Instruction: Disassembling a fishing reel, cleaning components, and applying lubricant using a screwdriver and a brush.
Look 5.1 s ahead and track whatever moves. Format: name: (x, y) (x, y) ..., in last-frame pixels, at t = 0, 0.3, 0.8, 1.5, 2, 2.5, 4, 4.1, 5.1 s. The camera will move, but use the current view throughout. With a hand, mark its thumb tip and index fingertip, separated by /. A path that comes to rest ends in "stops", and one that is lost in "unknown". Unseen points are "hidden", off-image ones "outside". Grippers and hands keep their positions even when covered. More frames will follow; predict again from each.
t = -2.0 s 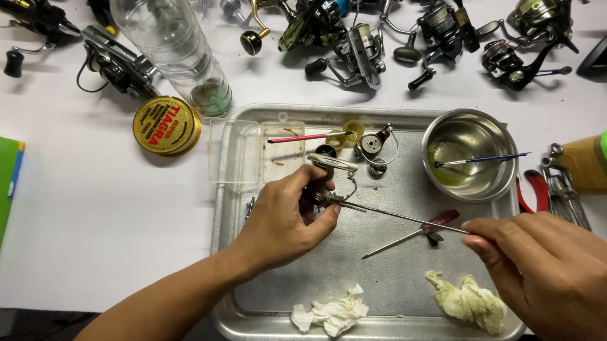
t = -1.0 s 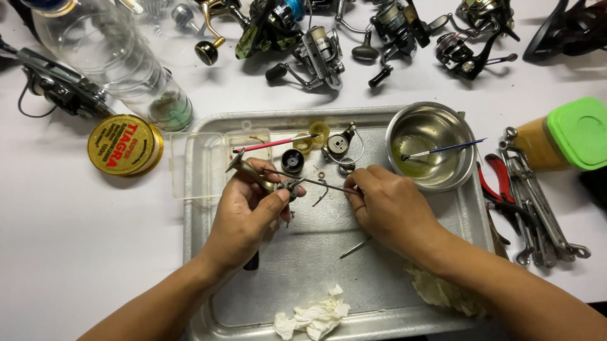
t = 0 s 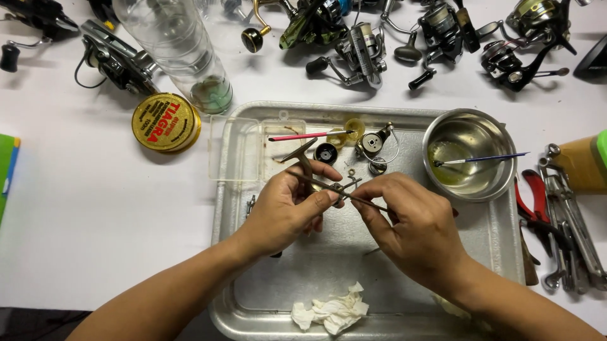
bronze fishing reel body: (315, 184) (318, 187) (317, 187) (315, 188) (315, 187) (315, 188) (258, 157) (260, 157) (294, 169)
long screwdriver with red and clear handle: (366, 202) (355, 215) (348, 220) (362, 190) (370, 175) (371, 166) (346, 182) (356, 179) (412, 159)
left hand: (336, 194)/(337, 180) (338, 195)/(339, 185) (338, 193)/(337, 187) (336, 191)/(337, 187) (335, 190)/(337, 187) (336, 189)/(337, 185) (268, 151)/(271, 143) (271, 152)/(274, 144) (309, 169)/(313, 161)
right hand: (357, 200)/(357, 196) (353, 199)/(351, 197) (354, 201)/(344, 198) (344, 198)/(345, 192) (348, 201)/(345, 195) (345, 204)/(345, 194) (355, 189)/(355, 183) (355, 187)/(358, 183) (384, 195)/(384, 197)

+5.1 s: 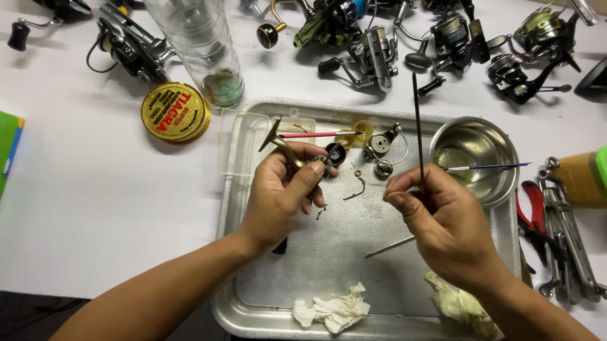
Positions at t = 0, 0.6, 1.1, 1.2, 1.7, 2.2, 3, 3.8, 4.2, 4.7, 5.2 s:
bronze fishing reel body: (303, 165) (318, 184) stops
long screwdriver with red and clear handle: (421, 161) (415, 167) (410, 188) (408, 188) (414, 198) (410, 201) (395, 205) (406, 189) (414, 169) (421, 166) (420, 178)
left hand: (319, 166)/(323, 158) (343, 188)/(341, 180) stops
right hand: (392, 195)/(391, 198) (355, 202)/(374, 196) (354, 196)/(387, 217) (353, 196)/(387, 217) (354, 195)/(390, 223) (354, 195)/(390, 226) (353, 192)/(390, 225) (349, 200)/(391, 223) (354, 198)/(392, 206) (356, 191)/(396, 201) (354, 195)/(391, 210)

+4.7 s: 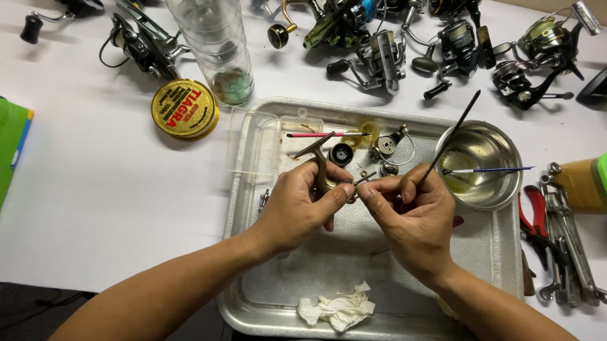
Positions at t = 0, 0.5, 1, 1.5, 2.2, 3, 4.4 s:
bronze fishing reel body: (325, 185) (325, 185) (325, 182) (325, 182) (327, 186) (326, 183) (337, 194)
long screwdriver with red and clear handle: (431, 168) (430, 179) (431, 161) (428, 159) (419, 197) (427, 158) (465, 218)
left hand: (352, 187)/(347, 184) (351, 187)/(346, 183) (351, 184)/(348, 179) (352, 185)/(349, 181) (352, 188)/(349, 187) (355, 193)/(347, 183) (354, 212)/(355, 194)
right hand: (365, 191)/(405, 201) (364, 194)/(400, 210) (377, 185)/(406, 195) (375, 188)/(404, 192) (364, 198)/(406, 213) (377, 194)/(407, 196) (516, 224)/(490, 200)

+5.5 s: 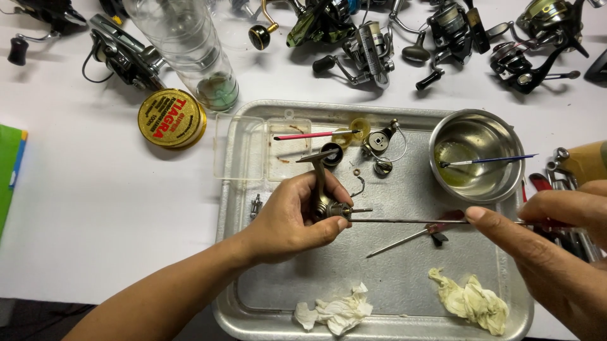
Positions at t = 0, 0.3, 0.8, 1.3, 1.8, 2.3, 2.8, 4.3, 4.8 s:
long screwdriver with red and clear handle: (457, 222) (457, 225) (458, 225) (459, 219) (461, 218) (461, 218) (464, 215) (463, 218) (466, 213)
right hand: (523, 228)/(478, 203) (522, 243)/(479, 207) (526, 244)/(478, 207) (539, 232)/(481, 202) (542, 230)/(482, 201) (544, 231)/(485, 200) (520, 229)/(511, 194) (503, 229)/(506, 212) (524, 226)/(523, 205)

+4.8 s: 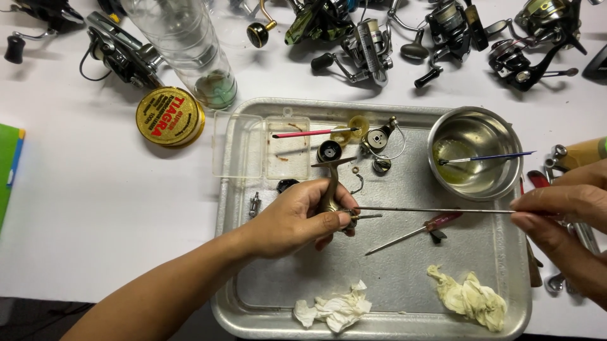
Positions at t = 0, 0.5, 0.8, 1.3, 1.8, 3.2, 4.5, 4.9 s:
long screwdriver with red and clear handle: (465, 210) (464, 214) (464, 215) (463, 218) (459, 222) (450, 213) stops
left hand: (350, 217)/(353, 210) (349, 218)/(353, 212) (350, 219)/(354, 215) (350, 219)/(356, 215) (349, 219)/(354, 215) (338, 205)/(339, 204) stops
right hand: (522, 223)/(522, 202) (526, 229)/(523, 204) (525, 227)/(523, 201) (511, 242)/(508, 208) (513, 230)/(511, 228) (497, 221)/(495, 203) (490, 220)/(493, 215) (484, 230)/(482, 202)

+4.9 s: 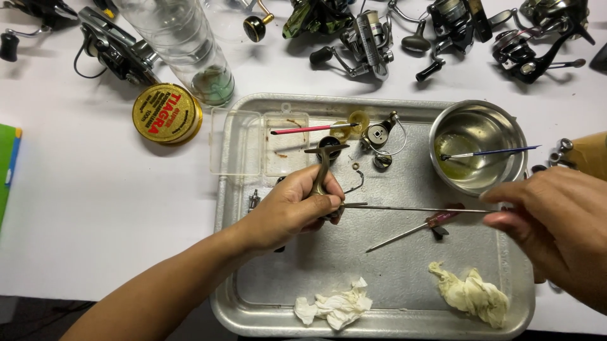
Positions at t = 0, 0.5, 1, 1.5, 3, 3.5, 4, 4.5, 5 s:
bronze fishing reel body: (322, 195) (323, 196) (322, 191) (294, 167) (344, 192) (352, 206) (319, 172) (260, 126) (257, 117)
long screwdriver with red and clear handle: (451, 210) (451, 207) (459, 203) (388, 249) (370, 258) stops
left hand: (339, 201)/(337, 199) (338, 202)/(338, 200) (335, 189)/(328, 191) (291, 149)/(296, 163) (319, 172)/(338, 178) (339, 200)/(341, 193) (296, 172)/(312, 158) (235, 138)/(247, 117) (232, 128)/(245, 109)
right hand: (488, 226)/(485, 197) (484, 224)/(497, 203) (504, 216)/(495, 201) (410, 253)/(407, 245) (390, 182)/(382, 178) (394, 185)/(382, 177) (422, 148)/(409, 127) (319, 160)/(325, 130) (304, 178)/(313, 148)

